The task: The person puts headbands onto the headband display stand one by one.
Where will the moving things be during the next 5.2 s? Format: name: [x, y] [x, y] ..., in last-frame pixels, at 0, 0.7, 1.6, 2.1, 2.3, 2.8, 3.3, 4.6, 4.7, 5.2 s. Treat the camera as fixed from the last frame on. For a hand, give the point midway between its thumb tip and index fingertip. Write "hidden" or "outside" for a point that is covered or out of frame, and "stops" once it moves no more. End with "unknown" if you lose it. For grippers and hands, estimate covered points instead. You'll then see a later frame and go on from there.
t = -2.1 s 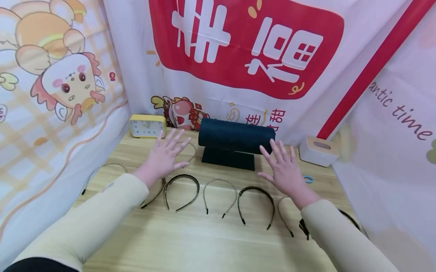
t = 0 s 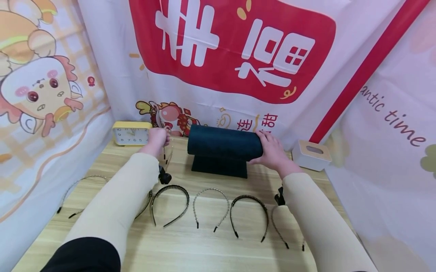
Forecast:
thin gold twisted headband: [169, 147] [174, 139] [182, 141] [197, 142] [199, 143] [202, 142] [204, 141] [228, 141] [228, 141] [232, 141]
left hand: [166, 131] [175, 123] [183, 119] [198, 121] [202, 122] [205, 127] [207, 134] [228, 138] [229, 138] [233, 138]

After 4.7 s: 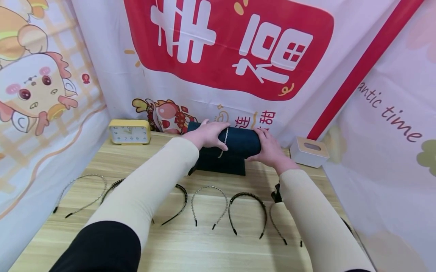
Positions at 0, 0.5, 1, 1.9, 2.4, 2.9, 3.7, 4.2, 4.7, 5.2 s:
thin gold twisted headband: [89, 175] [89, 175] [89, 175] [89, 175] [88, 161] [86, 146] [158, 138] [175, 136] [185, 139] [194, 139]
left hand: [227, 136] [231, 136] [218, 123] [84, 172] unknown

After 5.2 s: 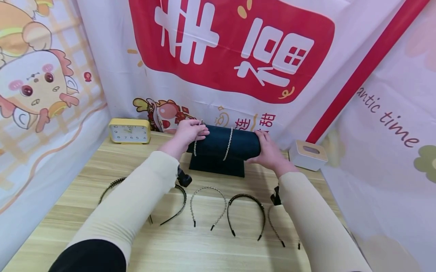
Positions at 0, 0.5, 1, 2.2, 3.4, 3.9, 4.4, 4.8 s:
thin gold twisted headband: [196, 140] [199, 139] [204, 139] [223, 142] stops
brown and gold toothed headband: [120, 180] [120, 180] [120, 180] [120, 180] [128, 169] [133, 143] [158, 134] [169, 134]
left hand: [200, 122] [198, 125] [206, 134] [207, 123] [119, 170] [131, 141] [154, 136] [169, 121]

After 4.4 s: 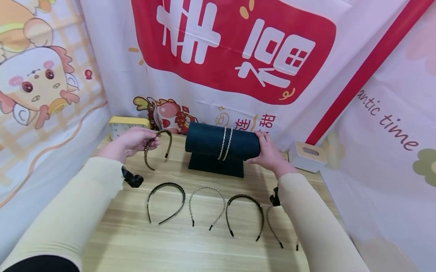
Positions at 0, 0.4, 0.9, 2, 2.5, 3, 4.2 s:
brown and gold toothed headband: [159, 133] [169, 133] [191, 134] [198, 138] [200, 138] [211, 140] [220, 141]
left hand: [155, 135] [170, 120] [192, 120] [200, 126] [199, 123] [211, 133] [168, 164]

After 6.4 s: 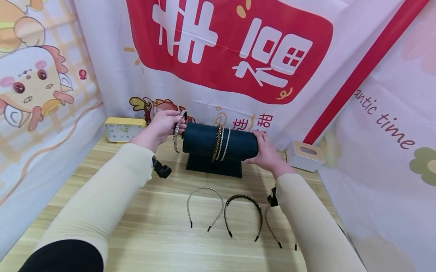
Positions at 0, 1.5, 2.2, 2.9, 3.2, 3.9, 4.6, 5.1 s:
black toothed headband with rhinestones: [178, 128] [201, 137] [205, 139] [211, 141] stops
thin pale beaded headband: [205, 188] [205, 188] [205, 188] [205, 188] [205, 188] [203, 185] [172, 159] [170, 134]
left hand: [179, 115] [200, 131] [207, 137] [192, 136] [184, 170] [194, 184] [171, 151] [174, 122]

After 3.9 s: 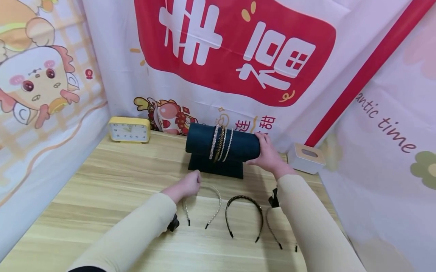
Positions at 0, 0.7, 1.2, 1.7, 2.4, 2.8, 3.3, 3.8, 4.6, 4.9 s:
thin pale beaded headband: [206, 185] [176, 159] [174, 134] [192, 136] [198, 133] [199, 139] [207, 140] stops
left hand: [196, 184] [175, 151] [178, 122] [195, 123] [197, 128] [199, 131] [207, 133] [208, 132] [233, 199] [231, 199]

